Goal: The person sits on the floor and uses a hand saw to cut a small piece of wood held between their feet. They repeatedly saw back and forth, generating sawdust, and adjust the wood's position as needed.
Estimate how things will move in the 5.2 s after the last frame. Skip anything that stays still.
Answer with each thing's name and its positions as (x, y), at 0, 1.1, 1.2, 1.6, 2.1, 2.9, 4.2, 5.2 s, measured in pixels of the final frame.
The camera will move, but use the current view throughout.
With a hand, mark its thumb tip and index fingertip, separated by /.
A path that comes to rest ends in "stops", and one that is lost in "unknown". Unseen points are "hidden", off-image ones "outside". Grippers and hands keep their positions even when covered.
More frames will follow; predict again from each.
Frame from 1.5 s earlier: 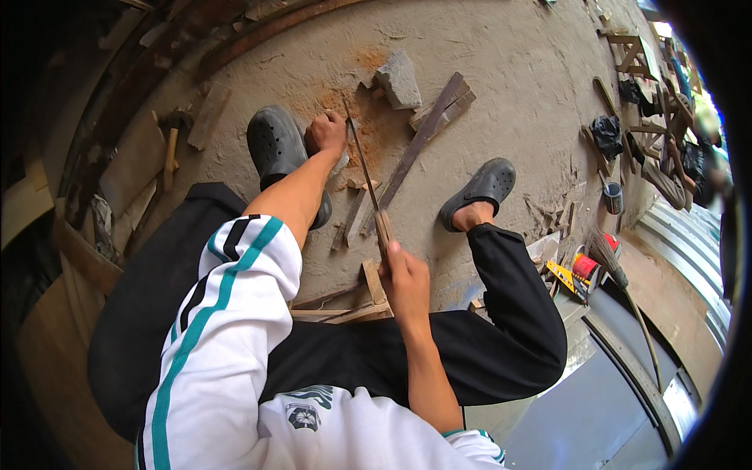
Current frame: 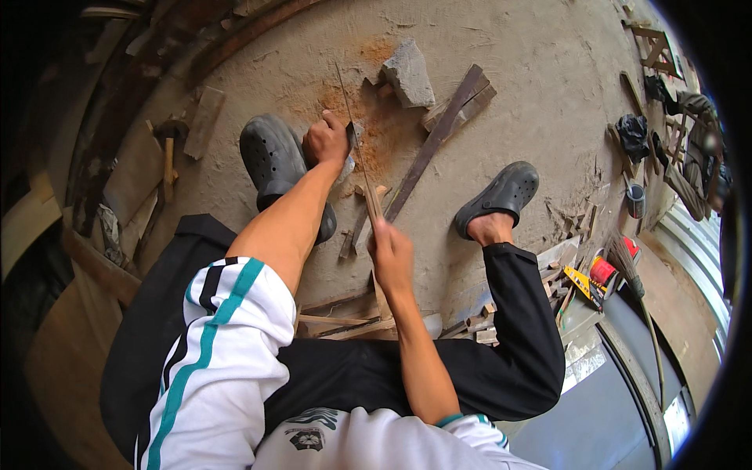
hand saw with wooden handle: (363, 164) (368, 160) (366, 166) (355, 156) (363, 162) (352, 168) (364, 215) (354, 164)
small dark piece of wood: (350, 130) (353, 125) (349, 124) (343, 127) (342, 127) (328, 130) (342, 134) (345, 132)
left hand: (329, 109)/(331, 130) (329, 106)/(333, 126) (326, 107)/(330, 127) (322, 104)/(324, 122) (341, 151)/(327, 138) (322, 108)/(313, 110) (314, 109)/(321, 133) (317, 110)/(326, 133)
right hand: (384, 229)/(377, 253) (392, 217)/(387, 245) (393, 227)/(391, 255) (372, 196)/(369, 220) (373, 184)/(363, 209) (358, 195)/(346, 221) (382, 271)/(376, 299) (377, 233)/(370, 260)

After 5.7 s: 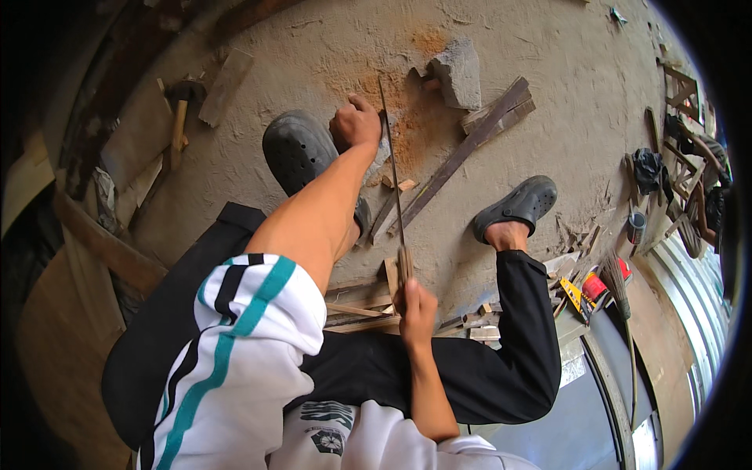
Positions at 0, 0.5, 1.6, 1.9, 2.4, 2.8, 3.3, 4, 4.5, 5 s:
hand saw with wooden handle: (398, 206) (403, 226) (390, 179) (389, 163) (405, 201) (401, 190) (405, 214) (383, 169) (396, 208) (380, 143)
small dark piece of wood: (382, 120) (380, 119) (365, 125) (370, 121) (372, 116) (373, 118) (372, 119) (363, 119) stops
left hand: (357, 93)/(359, 116) (355, 94)/(354, 118) (346, 96)/(343, 117) stops
right hand: (414, 270)/(401, 293) (419, 287)/(408, 309) (403, 231)/(392, 249) (405, 221)/(395, 239) (428, 263)/(421, 286) (422, 247)/(415, 273) (420, 256)/(416, 277) (402, 233)/(397, 246) (410, 254)/(406, 268) (397, 205)/(392, 219)

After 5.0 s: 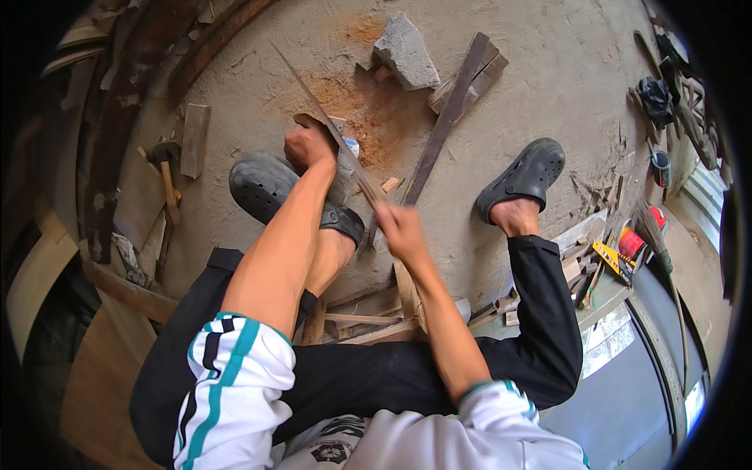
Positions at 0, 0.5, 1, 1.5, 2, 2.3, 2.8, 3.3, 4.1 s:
hand saw with wooden handle: (345, 150) (358, 156) (378, 146) (382, 164) (366, 143) (366, 147) (349, 119) (343, 126) (361, 121)
small dark piece of wood: (328, 129) (333, 129) (368, 143) (375, 142) (355, 132) (352, 142) (341, 131) (338, 143) (350, 137)
left hand: (300, 113)/(310, 133) (300, 116)/(314, 136) (336, 115)/(343, 137) (343, 105)/(343, 125) (351, 138)/(339, 129) (346, 179)/(321, 132) (337, 158)/(312, 121) (334, 150)/(320, 139) (334, 210)/(304, 148)
right hand: (379, 209)/(380, 223) (392, 219)/(393, 235) (392, 208)/(386, 234) (375, 204)/(371, 224) (377, 182)/(372, 193) (369, 180)/(366, 192) (352, 164)/(353, 177) (355, 167)/(359, 178) (386, 164)/(381, 173)

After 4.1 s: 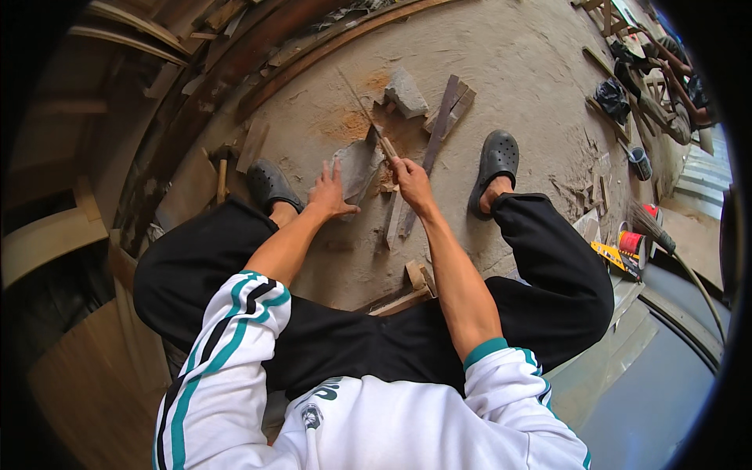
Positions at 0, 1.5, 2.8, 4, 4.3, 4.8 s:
hand saw with wooden handle: (376, 129) (397, 142) (393, 145) (401, 149) (396, 158) (368, 177)
small dark piece of wood: (369, 141) (369, 141) (337, 159) (344, 161) stops
pale grey concrete block: (355, 172) (343, 191) (346, 191) (354, 193) stops
left hand: (355, 211)/(336, 157) (356, 181)/(331, 144) (340, 178)/(329, 162) (346, 169)/(339, 156) stops
right hand: (394, 158)/(391, 171) (401, 170)/(395, 180) (392, 172)/(389, 179) (403, 182)/(395, 193) (396, 191)/(391, 200) (378, 210)/(375, 221)

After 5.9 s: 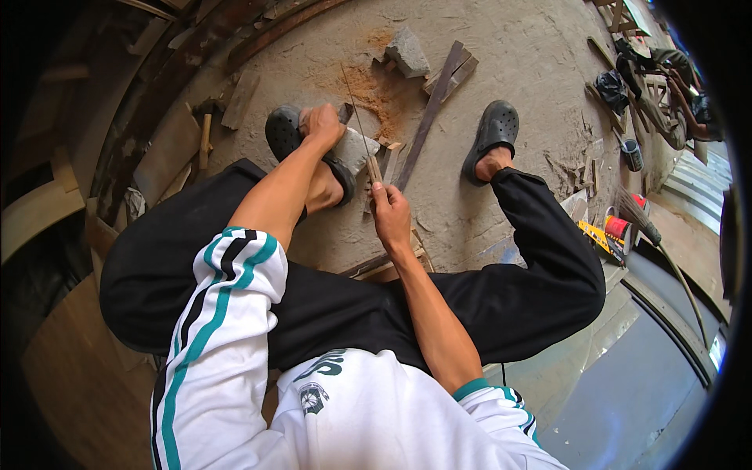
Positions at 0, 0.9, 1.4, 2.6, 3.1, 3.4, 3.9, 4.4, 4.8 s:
hand saw with wooden handle: (367, 147) (375, 131) (377, 127) (370, 137) (370, 135) (365, 132) stops
left hand: (339, 126)/(331, 125) (345, 112)/(337, 115) (334, 97)/(332, 97) (326, 97)/(324, 89) (328, 98)/(326, 89) (327, 100)/(325, 91) stops
right hand: (378, 183)/(372, 196) (386, 166)/(379, 181) (391, 165)/(384, 180) (393, 176)/(392, 193) (388, 169)/(388, 190) (382, 166)/(383, 186) (389, 167)/(388, 189) (383, 162)/(386, 183) (383, 161)/(384, 183)

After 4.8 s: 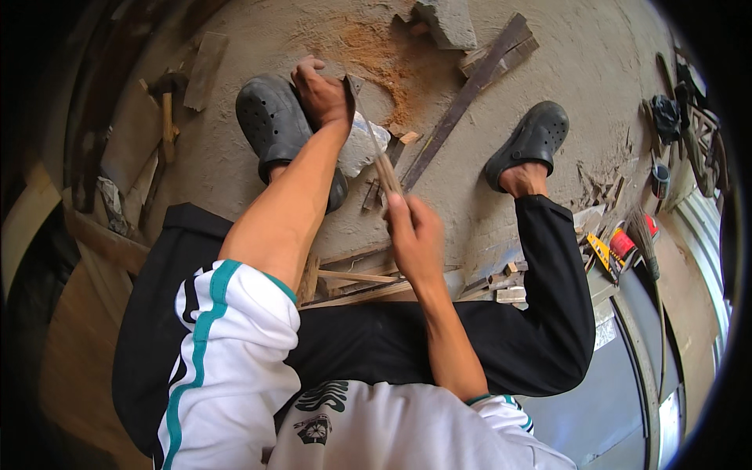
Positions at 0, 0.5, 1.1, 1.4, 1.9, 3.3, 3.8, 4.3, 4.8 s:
hand saw with wooden handle: (375, 141) (385, 166) (369, 121) (380, 152) (371, 135) (394, 192) (374, 130) (380, 140) (397, 190)
right hand: (396, 200)/(394, 220) (403, 217)/(397, 235) (392, 179)/(389, 196) (399, 196)/(398, 215) (388, 195)/(387, 215) (414, 243)/(409, 257) (393, 180)/(393, 202) (402, 196)/(400, 215) (418, 247)/(414, 259)

